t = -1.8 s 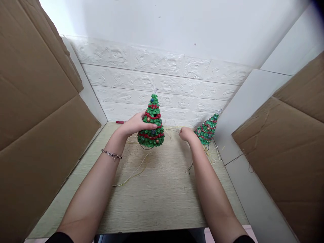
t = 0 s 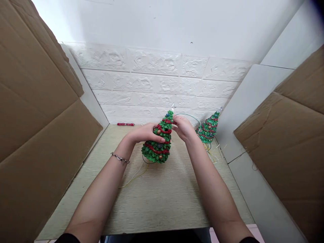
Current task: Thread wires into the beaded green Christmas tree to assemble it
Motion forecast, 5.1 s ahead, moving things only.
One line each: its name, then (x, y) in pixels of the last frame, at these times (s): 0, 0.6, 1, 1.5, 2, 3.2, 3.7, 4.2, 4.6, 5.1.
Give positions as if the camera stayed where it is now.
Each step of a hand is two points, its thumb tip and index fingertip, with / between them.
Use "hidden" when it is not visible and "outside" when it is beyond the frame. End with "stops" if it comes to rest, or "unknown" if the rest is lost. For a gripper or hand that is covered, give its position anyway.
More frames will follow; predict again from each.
green Christmas tree with red garland: (160, 140) (154, 139) (150, 125) (155, 122) (164, 122) (157, 123) (154, 125) (155, 125) (156, 126) (158, 134)
thin dark green wire: (192, 117) (192, 113) (203, 112) (170, 124) (177, 122) (185, 112) (180, 123) (186, 146) (186, 145) (192, 141)
left hand: (166, 142)/(168, 134) (159, 142)/(160, 135) (153, 125)/(154, 120) (161, 121)/(151, 102) (167, 124)/(160, 108) (165, 122)/(156, 112) (163, 125)/(158, 111) (164, 125)/(160, 112) (164, 126)/(160, 112) (166, 135)/(165, 123)
right hand: (169, 114)/(170, 119) (212, 100)/(203, 100) (204, 99)/(199, 107) (166, 119)/(158, 118) (175, 119)/(170, 119) (180, 109)/(175, 106) (170, 119)/(165, 120) (171, 122)/(167, 123) (169, 120)/(167, 123) (177, 121)/(176, 125)

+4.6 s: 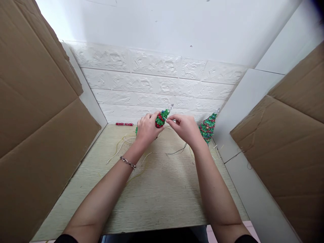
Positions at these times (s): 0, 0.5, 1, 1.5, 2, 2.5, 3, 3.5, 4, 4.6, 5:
green Christmas tree with red garland: (155, 126) (158, 133) (159, 145) (157, 147) (154, 153) (152, 151) (151, 151) (151, 141) (151, 134) (155, 133) (155, 133)
thin dark green wire: (186, 144) (192, 141) (190, 143) (188, 146) (189, 148) (186, 145) (187, 145) (184, 141) (176, 147) stops
left hand: (163, 126)/(159, 112) (166, 135)/(164, 123) (165, 147)/(167, 136) (162, 149)/(170, 137) (158, 157)/(169, 144) (152, 155)/(167, 140) (150, 154)/(168, 139) (158, 143)/(159, 134) (159, 135)/(154, 126) (162, 135)/(159, 126) (162, 134)/(158, 126)
right hand: (169, 120)/(167, 123) (176, 121)/(175, 125) (170, 128)/(167, 131) (169, 130)/(167, 134) (167, 133)/(166, 139) (167, 128)/(165, 133) (165, 132)/(162, 135) (172, 119)/(170, 122) (164, 121)/(162, 122) (166, 121)/(166, 122) (165, 121)/(167, 123)

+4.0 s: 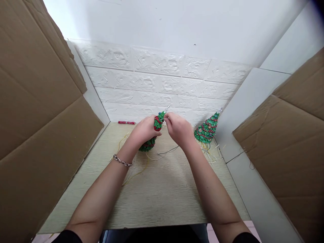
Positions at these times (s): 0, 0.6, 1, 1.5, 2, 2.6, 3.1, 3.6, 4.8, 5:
thin dark green wire: (178, 146) (179, 147) (178, 148) (179, 147) (179, 145) (177, 148) (177, 148) (172, 145) (169, 121) (168, 121)
right hand: (166, 120)/(164, 120) (169, 119)/(168, 121) (167, 120)/(169, 121) (167, 120)/(169, 121) (168, 120)/(169, 120) (169, 121)/(160, 121) (167, 119)/(161, 121) (163, 120)/(160, 116) (166, 119)/(165, 122) (166, 119)/(164, 121)

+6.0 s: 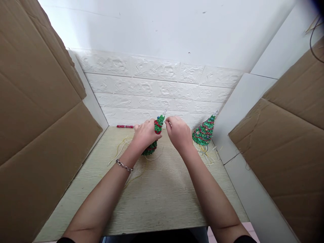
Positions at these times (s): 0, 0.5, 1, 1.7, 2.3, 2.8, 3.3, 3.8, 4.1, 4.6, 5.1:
green Christmas tree with red garland: (153, 136) (154, 135) (153, 135) (151, 129) (153, 132) (155, 133) stops
thin dark green wire: (166, 126) (166, 126) (166, 124) (166, 120) (170, 127) (169, 127) (169, 125) (176, 134) (177, 135) (169, 125) (167, 126)
left hand: (159, 134)/(155, 128) (160, 133)/(155, 127) (160, 132)/(155, 127) (158, 127)/(151, 121) (160, 130)/(154, 123) (161, 132)/(156, 123) (161, 133)/(156, 124) stops
right hand: (167, 122)/(166, 124) (166, 121)/(167, 123) (163, 124)/(163, 126) (165, 121)/(164, 118) (166, 122)/(165, 125) (172, 131)/(168, 125) (169, 123)/(168, 125) (169, 132)/(167, 124) (170, 129)/(168, 124) (170, 123)/(168, 124) (165, 127)/(164, 123)

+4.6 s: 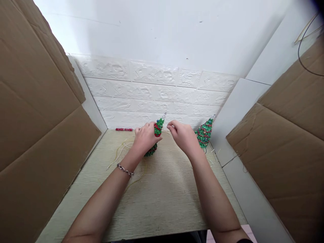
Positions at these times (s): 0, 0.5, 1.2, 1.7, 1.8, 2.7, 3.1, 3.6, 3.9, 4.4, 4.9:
right hand: (169, 127)/(167, 127) (164, 131)/(163, 127) (165, 129)/(166, 126) (165, 130)/(164, 130) (166, 131)/(165, 129) (162, 128)/(163, 131) (170, 127)/(169, 125) (169, 124)/(167, 127) (164, 128)/(162, 127) (170, 127)/(168, 129) (165, 130)/(163, 126)

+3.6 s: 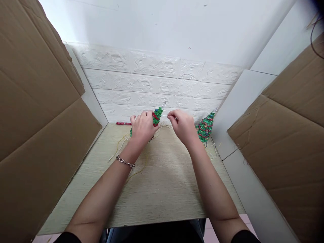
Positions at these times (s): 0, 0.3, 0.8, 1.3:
green Christmas tree with red garland: (150, 126) (153, 127) (152, 128) (155, 130)
left hand: (157, 124)/(153, 115) (161, 126)/(156, 118) (160, 127)/(155, 118) (162, 128)/(157, 121)
right hand: (169, 116)/(167, 119) (165, 121)/(162, 120) (170, 119)/(168, 121) (166, 123)/(164, 118)

